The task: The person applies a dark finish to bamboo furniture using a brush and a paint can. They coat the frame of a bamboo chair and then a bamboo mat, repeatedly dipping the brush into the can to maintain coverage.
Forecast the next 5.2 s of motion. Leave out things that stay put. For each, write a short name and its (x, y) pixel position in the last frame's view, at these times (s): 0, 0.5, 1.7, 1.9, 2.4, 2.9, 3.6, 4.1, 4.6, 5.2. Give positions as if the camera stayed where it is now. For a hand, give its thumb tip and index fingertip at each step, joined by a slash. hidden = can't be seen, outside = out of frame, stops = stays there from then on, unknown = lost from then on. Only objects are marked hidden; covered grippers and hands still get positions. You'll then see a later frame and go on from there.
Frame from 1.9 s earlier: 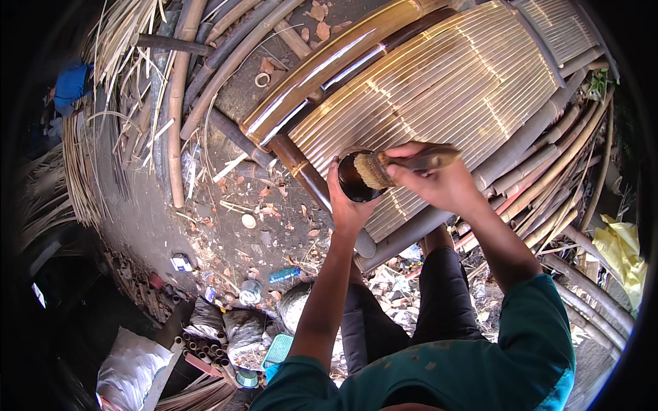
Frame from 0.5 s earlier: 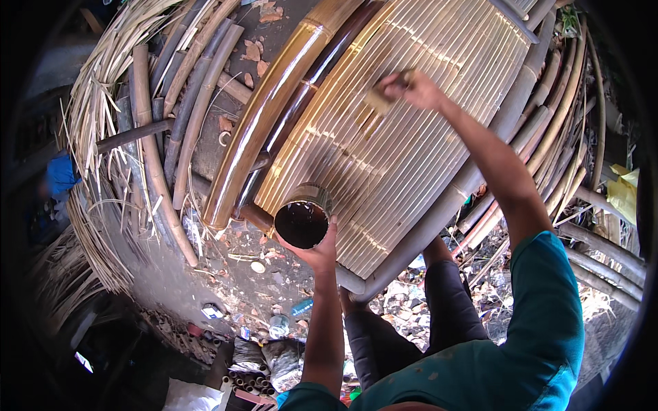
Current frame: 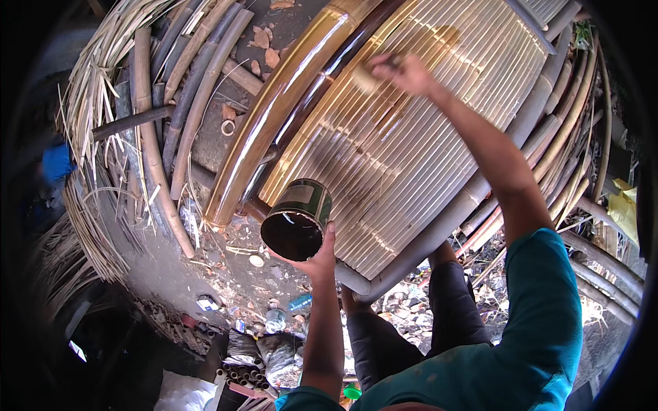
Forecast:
green paint can: (297, 221) (278, 241) (254, 275) (257, 277) (264, 273) (284, 260) (370, 226) (392, 213) (359, 220) (316, 241)
wooden-handled paintbrush: (376, 71) (332, 185) (279, 200) (268, 183) (358, 219) (366, 242) (392, 231) (424, 225) (362, 230) (368, 214)
left hand: (329, 227)/(264, 242) (306, 243)/(251, 255) (281, 276)/(233, 287) (284, 279)/(234, 287) (291, 275)/(239, 280) (318, 263)/(259, 261) (391, 236)/(343, 211) (407, 226)/(366, 197) (374, 239)/(327, 209) (344, 250)/(287, 237)
right hand: (380, 69)/(375, 66) (339, 175)/(333, 167) (280, 197)/(278, 190) (268, 192)/(267, 184) (357, 218)/(358, 207) (381, 235)/(378, 228) (385, 239)/(386, 220) (415, 234)/(414, 217) (357, 244)/(352, 229) (377, 211)/(369, 194)

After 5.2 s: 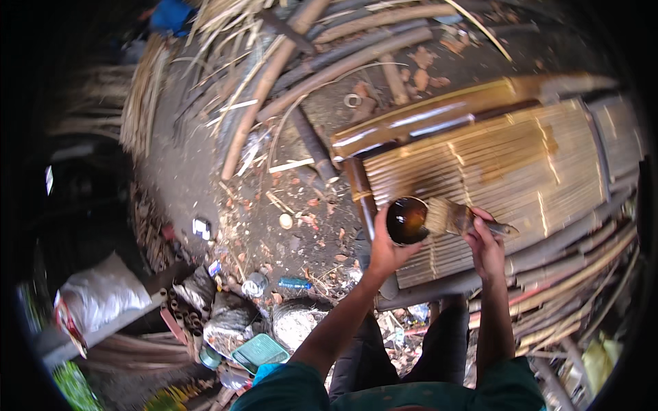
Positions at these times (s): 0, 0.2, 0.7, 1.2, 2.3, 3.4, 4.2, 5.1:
green paint can: (408, 221) (400, 220) (403, 210) (396, 207) (348, 207) hidden (268, 256) (281, 259)
wooden-handled paintbrush: (466, 221) (466, 223) (557, 184) (556, 174) (477, 232) (382, 260) (370, 252) (363, 237)
left hand: (423, 242)/(388, 204) (420, 239)/(384, 205) (421, 231)/(375, 197) (411, 222)/(370, 199) (370, 223)/(321, 200) unknown
right hand: (477, 220)/(473, 209) (474, 223)/(469, 214) (548, 185)/(549, 179) (543, 171)/(544, 168) (467, 234)/(467, 228) (381, 279)/(379, 276) (366, 268)/(373, 268) (359, 235)/(366, 233)

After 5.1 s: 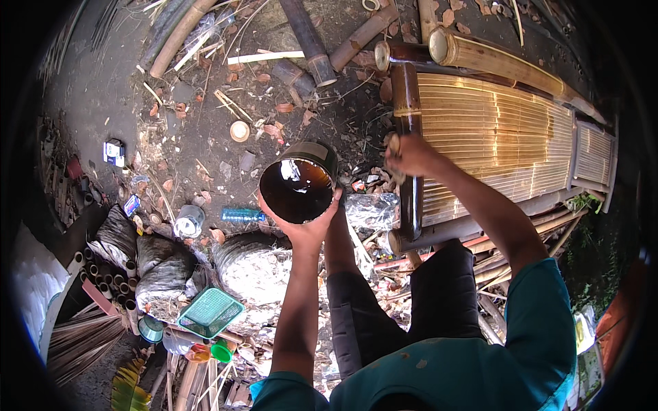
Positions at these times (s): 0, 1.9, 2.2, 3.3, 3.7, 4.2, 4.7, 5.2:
green paint can: (299, 184) (406, 159) (384, 161) (388, 141) (471, 189) (484, 206) (489, 225) (474, 218)
wooden-handled paintbrush: (396, 159) (400, 228) (406, 230) (432, 239) (415, 269) (425, 259) (373, 261) (464, 220)
left hand: (339, 195)/(263, 181) (430, 180)/(361, 147) (416, 181)/(341, 149) (406, 177)/(357, 133) (467, 214)/(470, 167) (470, 224)/(489, 193) (474, 247)/(502, 204) (457, 253)/(483, 177)
right hand: (393, 156)/(397, 154) (391, 214)/(392, 210) (365, 197)/(356, 181) (434, 249)/(437, 240) (417, 270)/(423, 262) (426, 260)/(422, 255) (381, 260)/(377, 257) (461, 218)/(463, 213)

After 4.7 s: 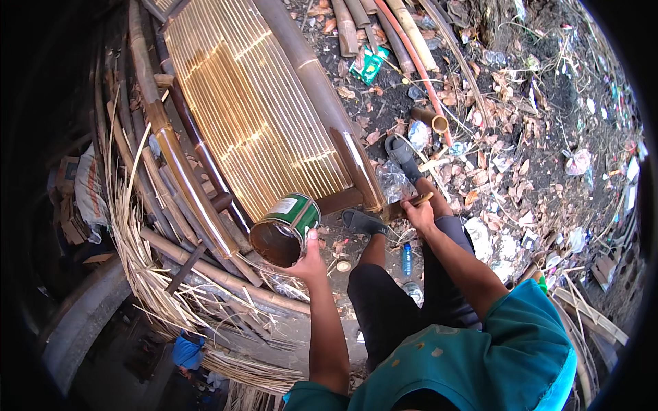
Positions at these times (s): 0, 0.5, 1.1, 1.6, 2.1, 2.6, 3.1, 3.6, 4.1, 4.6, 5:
green paint can: (285, 230) (281, 268) (292, 276) (286, 273) (252, 356) outside outside (289, 383) (253, 286) (270, 222) (271, 220)
wooden-handled paintbrush: (405, 206) (333, 136) (339, 168) (313, 119) (448, 183) hidden outside outside (280, 215) (280, 50) (303, 139)
left hand: (307, 231)/(265, 238) (307, 266)/(260, 284) (314, 270)/(279, 298) (308, 270)/(269, 295) (293, 356)/(223, 353) outside (341, 408)/outside (332, 385)/(247, 378) (288, 285)/(226, 288) (290, 212)/(259, 246) (289, 211)/(266, 239)
right hand: (403, 199)/(405, 198) (331, 145)/(328, 139) (332, 169)/(330, 169) (315, 130)/(310, 121) (440, 184)/(439, 154) unknown

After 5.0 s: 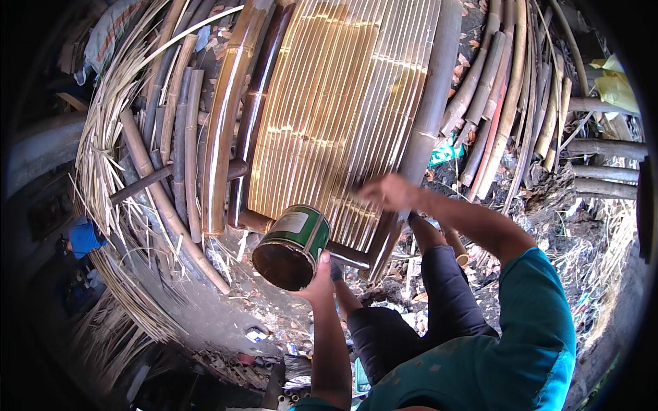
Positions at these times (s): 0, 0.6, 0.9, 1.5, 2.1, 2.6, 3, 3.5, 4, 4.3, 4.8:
green paint can: (291, 249) (283, 259) (273, 266) (261, 281) (263, 284) (261, 292) (262, 303) (275, 304) (270, 303) (268, 289) (246, 311)
wooden-handled paintbrush: (367, 192) (364, 149) (389, 161) (342, 255) (294, 195) (264, 217) (255, 202) (248, 209) (263, 182) (264, 118) (256, 214)
left hand: (316, 255)/(273, 260) (306, 263)/(271, 267) (297, 266)/(254, 274) (281, 281)/(252, 285) (282, 280)/(261, 283) (275, 290)/(259, 298) (276, 298)/(258, 306) (292, 303)/(269, 318) (283, 302)/(270, 305) (281, 289)/(268, 293) (262, 302)/(236, 320)
right hand: (370, 188)/(361, 183) (362, 154)/(360, 151) (395, 173)/(387, 161) (343, 243)/(339, 239) (294, 196)/(289, 191) (267, 214)/(260, 212) (253, 206)/(250, 200) (248, 210)/(243, 207) (264, 185)/(260, 180) (259, 131)/(256, 123) (251, 209)/(246, 207)

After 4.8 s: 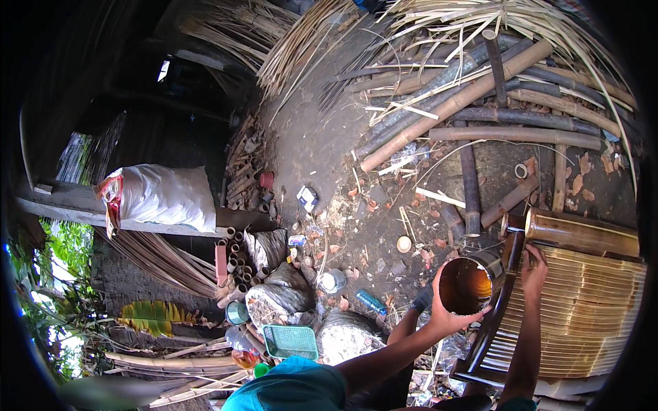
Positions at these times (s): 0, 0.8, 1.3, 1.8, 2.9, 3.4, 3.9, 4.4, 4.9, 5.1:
green paint can: (468, 285) (442, 269) (468, 270) (520, 286) (498, 246) (474, 245) (520, 295) (548, 347) outside outside
wooden-handled paintbrush: (531, 255) (522, 258) (553, 256) (595, 258) (564, 263) (550, 291) (512, 385) (512, 390) hidden hidden
left hand: (486, 310)/(447, 265) (451, 292)/(441, 270) (471, 299)/(466, 274) (519, 315)/(509, 279) (504, 280)/(481, 226) (482, 273)/(459, 234) (516, 321)/(509, 284) (531, 372)/(556, 319) unknown
right hand: (535, 250)/(537, 244) (519, 254)/(522, 249) (564, 261)/(558, 258) (602, 258)/(598, 253) (567, 268)/(567, 263) (551, 290)/(549, 291) (516, 383)/(522, 379) (510, 393)/(512, 390) unknown

